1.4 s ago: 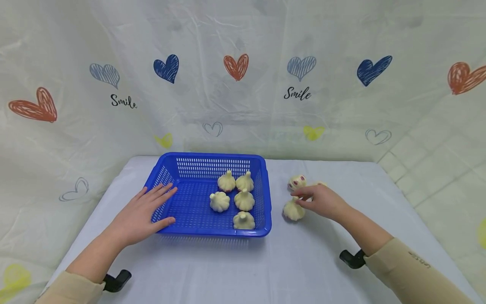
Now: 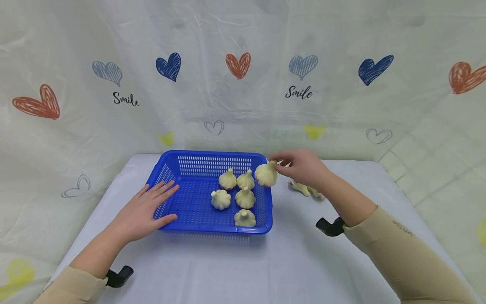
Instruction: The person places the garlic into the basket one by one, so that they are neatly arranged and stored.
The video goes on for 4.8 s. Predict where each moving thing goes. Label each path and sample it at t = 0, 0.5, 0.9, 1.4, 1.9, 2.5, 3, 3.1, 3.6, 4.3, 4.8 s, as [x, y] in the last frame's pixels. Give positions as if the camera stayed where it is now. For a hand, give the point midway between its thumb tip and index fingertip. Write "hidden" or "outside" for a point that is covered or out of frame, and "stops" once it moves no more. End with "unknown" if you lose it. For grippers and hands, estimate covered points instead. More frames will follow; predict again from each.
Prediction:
white garlic bulb: [266, 175] [238, 191] [223, 209] [225, 216] stops
right hand: [278, 166] [246, 183] [231, 200] [230, 208] [229, 210] [233, 200] [257, 184] [262, 184] [288, 183] [320, 185] [322, 188]

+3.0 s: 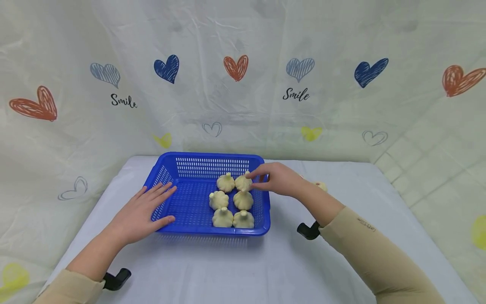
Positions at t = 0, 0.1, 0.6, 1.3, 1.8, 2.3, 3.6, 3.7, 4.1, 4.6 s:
white garlic bulb: [320, 187] [320, 187] [320, 187] [320, 187] [315, 190] [321, 195] [335, 205] [335, 206] [323, 199] [301, 186]
right hand: [255, 185] [260, 185] [286, 184] [318, 187] [319, 190] [324, 196] [329, 197] [329, 197] [324, 189] [304, 174]

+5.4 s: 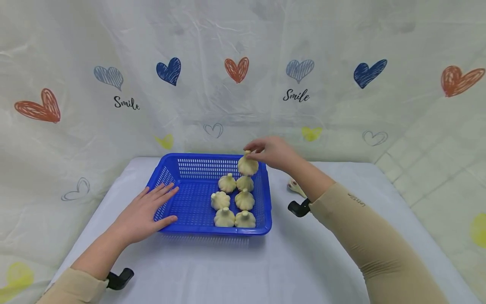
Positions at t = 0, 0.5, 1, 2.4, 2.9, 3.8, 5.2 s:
white garlic bulb: [248, 165] [221, 167] [206, 175] [209, 182] stops
right hand: [251, 155] [221, 158] [207, 166] [212, 173] [214, 168] [257, 153] [302, 179]

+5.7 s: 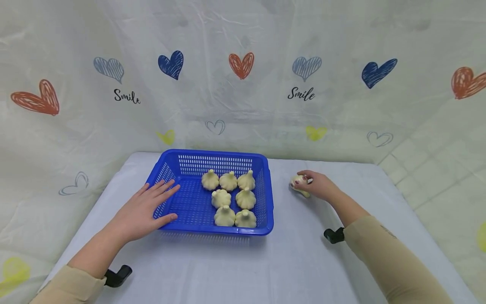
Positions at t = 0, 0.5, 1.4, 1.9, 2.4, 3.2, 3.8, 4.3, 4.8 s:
white garlic bulb: [300, 184] [304, 191] [307, 210] [301, 211] [299, 211] [295, 212] [297, 213] [296, 205] [286, 187]
right hand: [303, 181] [308, 191] [309, 215] [304, 213] [303, 208] [301, 207] [301, 205] [305, 197] [296, 177]

